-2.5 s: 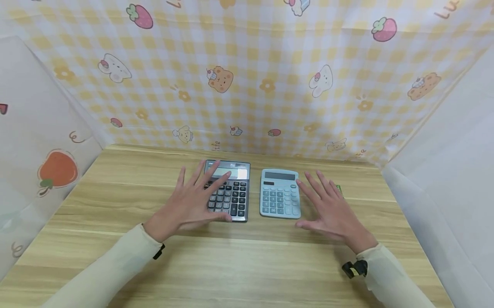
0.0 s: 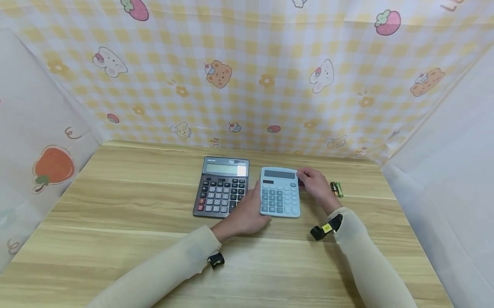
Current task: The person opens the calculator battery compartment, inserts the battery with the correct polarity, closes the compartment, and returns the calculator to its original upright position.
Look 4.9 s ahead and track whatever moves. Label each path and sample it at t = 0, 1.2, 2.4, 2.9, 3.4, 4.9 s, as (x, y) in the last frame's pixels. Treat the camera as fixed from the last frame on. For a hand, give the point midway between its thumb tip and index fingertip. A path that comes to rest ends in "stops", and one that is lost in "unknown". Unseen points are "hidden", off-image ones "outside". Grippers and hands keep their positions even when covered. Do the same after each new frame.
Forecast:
light blue calculator: (280, 192) (282, 201) (276, 200) (274, 200) (274, 198) (276, 204)
left hand: (264, 198) (262, 209) (256, 207) (253, 207) (252, 205) (260, 212)
right hand: (295, 174) (298, 182) (295, 181) (294, 181) (295, 181) (304, 190)

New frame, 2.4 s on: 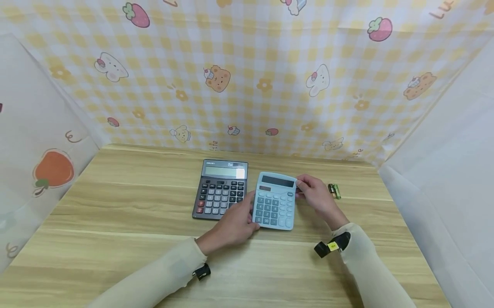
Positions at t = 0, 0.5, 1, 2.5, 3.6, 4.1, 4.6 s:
light blue calculator: (275, 201) (272, 201) (272, 200) (274, 205) (281, 218) (278, 222) (278, 224)
left hand: (255, 209) (252, 209) (251, 207) (259, 213) (260, 234) stops
right hand: (293, 182) (292, 183) (293, 182) (302, 191) (301, 202) (297, 207) (296, 210)

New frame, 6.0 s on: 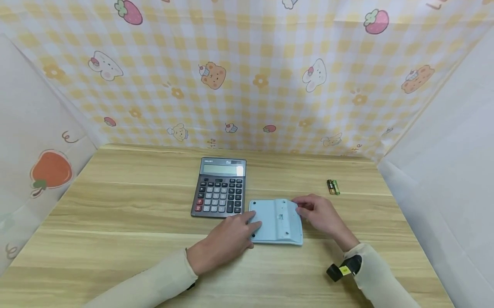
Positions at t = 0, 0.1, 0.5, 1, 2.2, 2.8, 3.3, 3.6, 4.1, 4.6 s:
left hand: (255, 235) (255, 235) (255, 235) (255, 235) (259, 227) (271, 223) stops
right hand: (293, 207) (293, 207) (292, 207) (292, 207) (294, 205) (277, 214) stops

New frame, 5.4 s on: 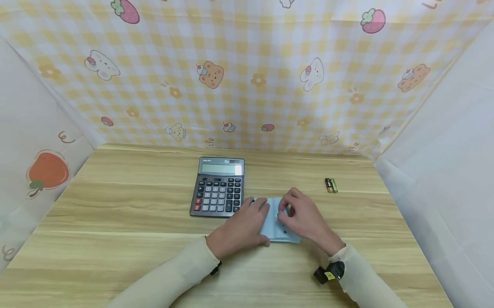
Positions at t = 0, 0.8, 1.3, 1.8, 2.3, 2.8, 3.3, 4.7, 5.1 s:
light blue battery cover: (283, 216) (288, 215) (289, 215) (290, 214) (292, 213) (298, 209) (312, 209) (330, 210) (329, 210)
right hand: (279, 214) (282, 216) (284, 218) (285, 217) (286, 215) (296, 211) (310, 211) (329, 212) (328, 212)

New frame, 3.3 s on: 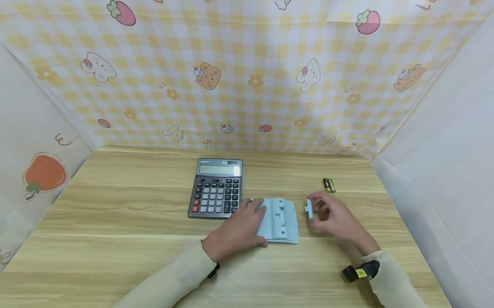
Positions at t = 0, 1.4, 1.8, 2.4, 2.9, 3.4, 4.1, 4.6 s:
light blue battery cover: (310, 209) (328, 210) stops
right hand: (308, 211) (326, 212) (326, 212) (325, 212) (325, 212) (325, 211) (333, 195) (331, 187)

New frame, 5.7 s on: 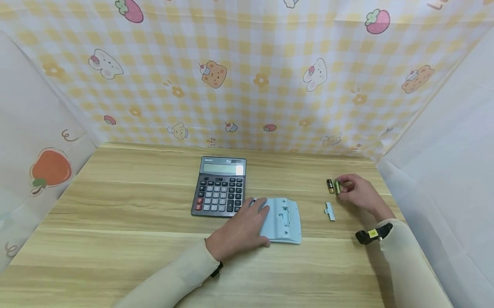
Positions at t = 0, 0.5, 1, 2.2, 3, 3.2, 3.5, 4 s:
green battery: (337, 187) (341, 192) (342, 195) (321, 200) (303, 209) (300, 210) (295, 211) (293, 213)
right hand: (336, 189) (339, 193) (340, 197) (320, 205) (299, 212) (295, 212) (292, 212) (291, 212)

